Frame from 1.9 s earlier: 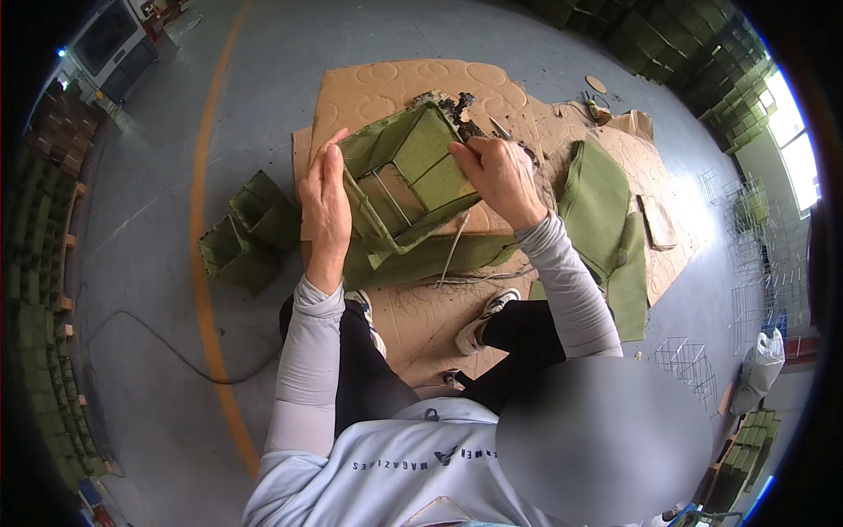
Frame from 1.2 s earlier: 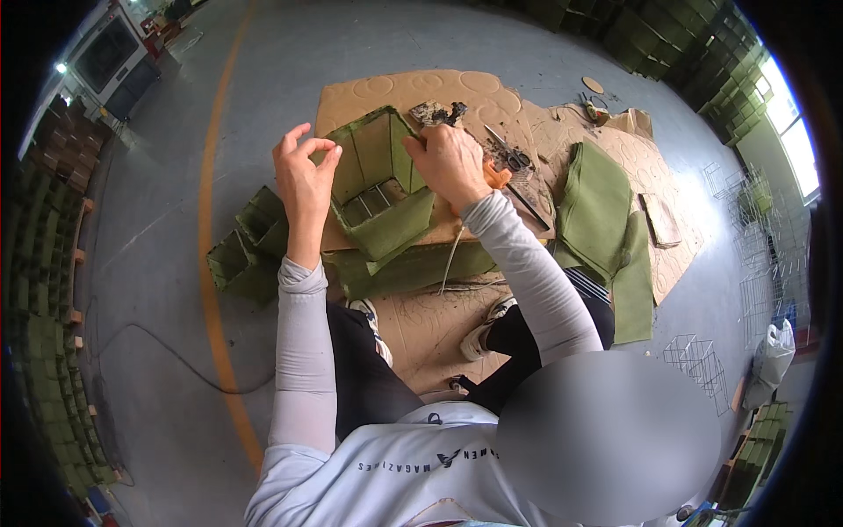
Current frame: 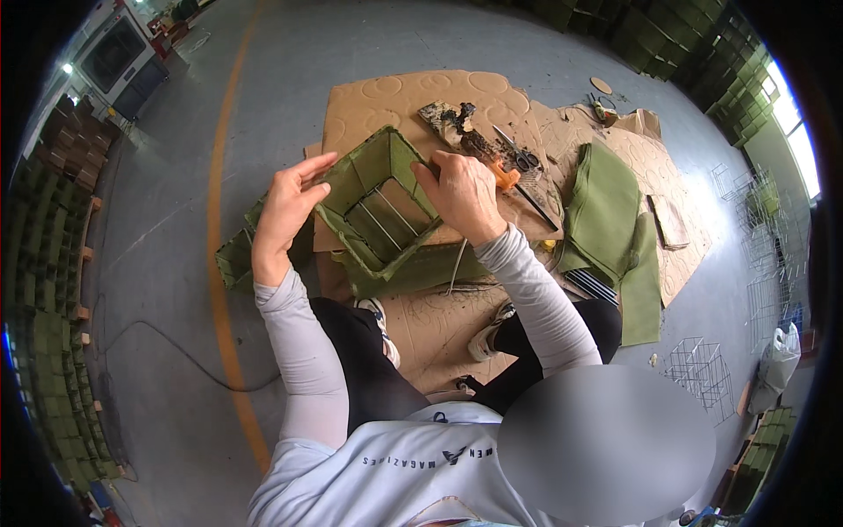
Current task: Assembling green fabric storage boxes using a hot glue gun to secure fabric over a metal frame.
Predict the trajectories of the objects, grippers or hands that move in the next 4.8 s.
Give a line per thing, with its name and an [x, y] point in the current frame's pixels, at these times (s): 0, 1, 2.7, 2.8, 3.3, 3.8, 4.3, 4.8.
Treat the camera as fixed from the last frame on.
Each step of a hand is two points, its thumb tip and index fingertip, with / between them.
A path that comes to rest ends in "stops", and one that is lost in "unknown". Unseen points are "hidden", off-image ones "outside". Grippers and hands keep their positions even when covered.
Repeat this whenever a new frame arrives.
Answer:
green fabric box with wire frame: [379, 204] [373, 174] [343, 185] [356, 182] [356, 184] [363, 182] [351, 184] [350, 184]
black-handled scissors: [516, 150] [516, 150] [516, 150] [516, 150] [522, 148] [536, 150] [488, 216] [467, 204]
left hand: [327, 185]/[331, 155] [327, 157]/[316, 132] [408, 195]/[405, 194] [411, 202]/[412, 202] [407, 197]/[406, 194] [416, 194]/[414, 192] [414, 200]/[414, 198] [416, 202]/[418, 201]
right hand: [416, 167]/[441, 178] [420, 155]/[437, 172] [494, 174]/[487, 179] [529, 153]/[530, 144] [521, 158]/[524, 155] [532, 157]/[532, 149] [495, 234]/[487, 223] [469, 220]/[467, 211]

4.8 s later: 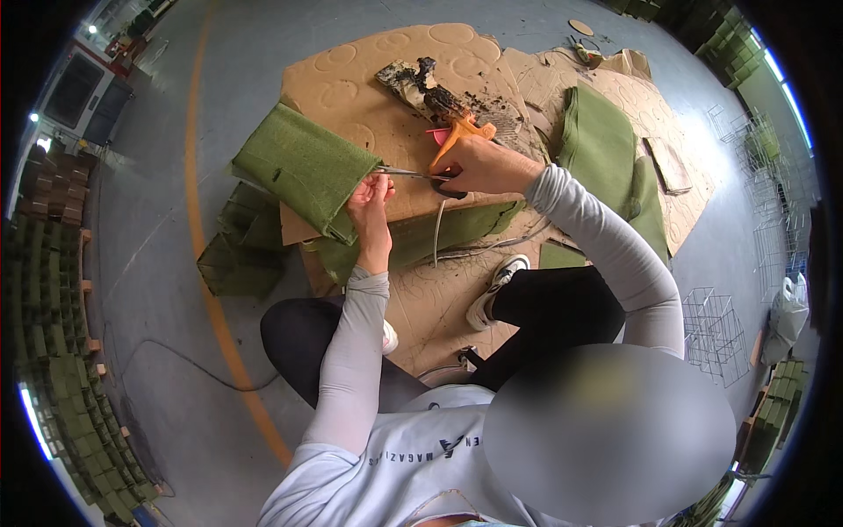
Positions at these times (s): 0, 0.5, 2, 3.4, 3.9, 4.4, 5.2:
black-handled scissors: [424, 175] [419, 175] [418, 192] [415, 191] [436, 219] [520, 105] [514, 122]
left hand: [381, 175]/[384, 174] [380, 176]/[382, 175] [364, 184]/[364, 183] [365, 183]/[368, 185] [368, 194]/[373, 199] [337, 205]/[325, 188] [249, 146]/[249, 124]
right hand: [439, 189]/[436, 178] [440, 188]/[445, 179] [418, 190]/[422, 208] [422, 189]/[426, 209] [447, 225]/[452, 230] [516, 118]/[521, 118] [477, 124]/[479, 113]

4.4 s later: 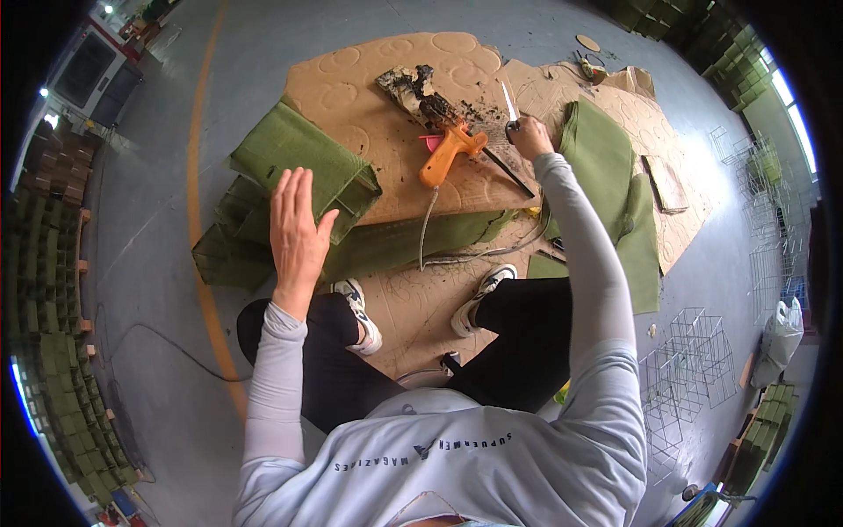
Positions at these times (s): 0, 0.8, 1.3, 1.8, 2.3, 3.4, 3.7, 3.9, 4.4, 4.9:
green fabric box with wire frame: [306, 166] [299, 154] [304, 188] [299, 203] [305, 221] [306, 240] [310, 239] [313, 236] [308, 236] [305, 233]
black-handled scissors: [511, 116] [495, 126] stops
left hand: [323, 205]/[312, 188] [244, 144]/[245, 123] [255, 162]/[260, 146] [213, 147]/[229, 142] [250, 265]/[253, 251] [208, 264]/[204, 262] [253, 258]/[249, 246] [257, 252]/[252, 244] [157, 233]/[156, 231] [281, 297]/[284, 277]
right hand: [508, 128]/[513, 128] [465, 132]/[469, 122] [340, 243]/[333, 220] [340, 251]/[346, 237] [351, 271]/[351, 264] [357, 291]/[360, 286] [359, 294]/[357, 287] [356, 291]/[358, 287] [357, 287]/[358, 281] [362, 286]/[357, 278]

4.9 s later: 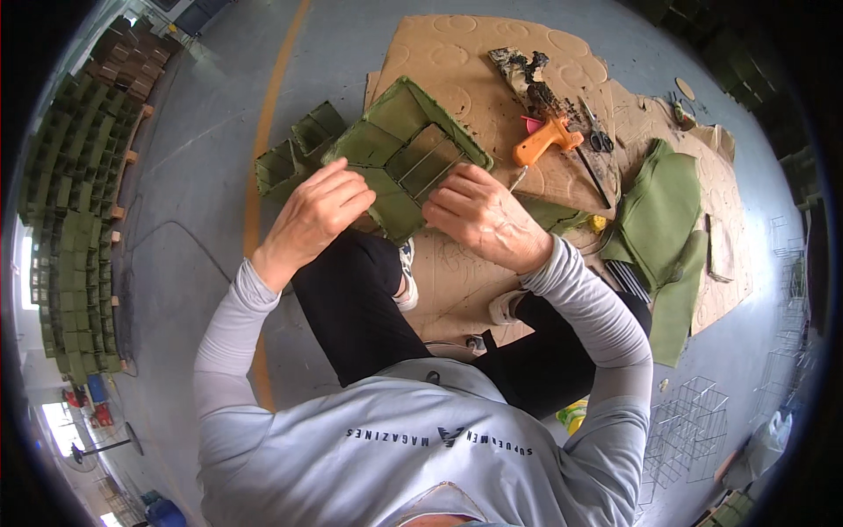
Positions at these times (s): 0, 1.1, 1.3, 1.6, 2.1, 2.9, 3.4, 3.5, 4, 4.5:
green fabric box with wire frame: [406, 158] [459, 150] [469, 151] [481, 161] [338, 136] [242, 263] [247, 232] [244, 234] hidden hidden
left hand: [355, 214]/[368, 194] [479, 191]/[464, 181] [501, 201]/[480, 192] [511, 229]/[496, 222] [254, 94]/[265, 102] [214, 259]/[217, 267] [254, 233]/[249, 228] [248, 223]/[241, 220] [415, 120]/[410, 118] [442, 178]/[438, 178]
right hand: [445, 227]/[444, 217] [514, 111]/[521, 128] [527, 116]/[539, 131] [522, 115]/[531, 113] [578, 108]/[576, 100] [609, 209]/[608, 208] [613, 220]/[613, 220] [629, 223]/[627, 221] [636, 308]/[633, 308] [571, 369]/[568, 369]

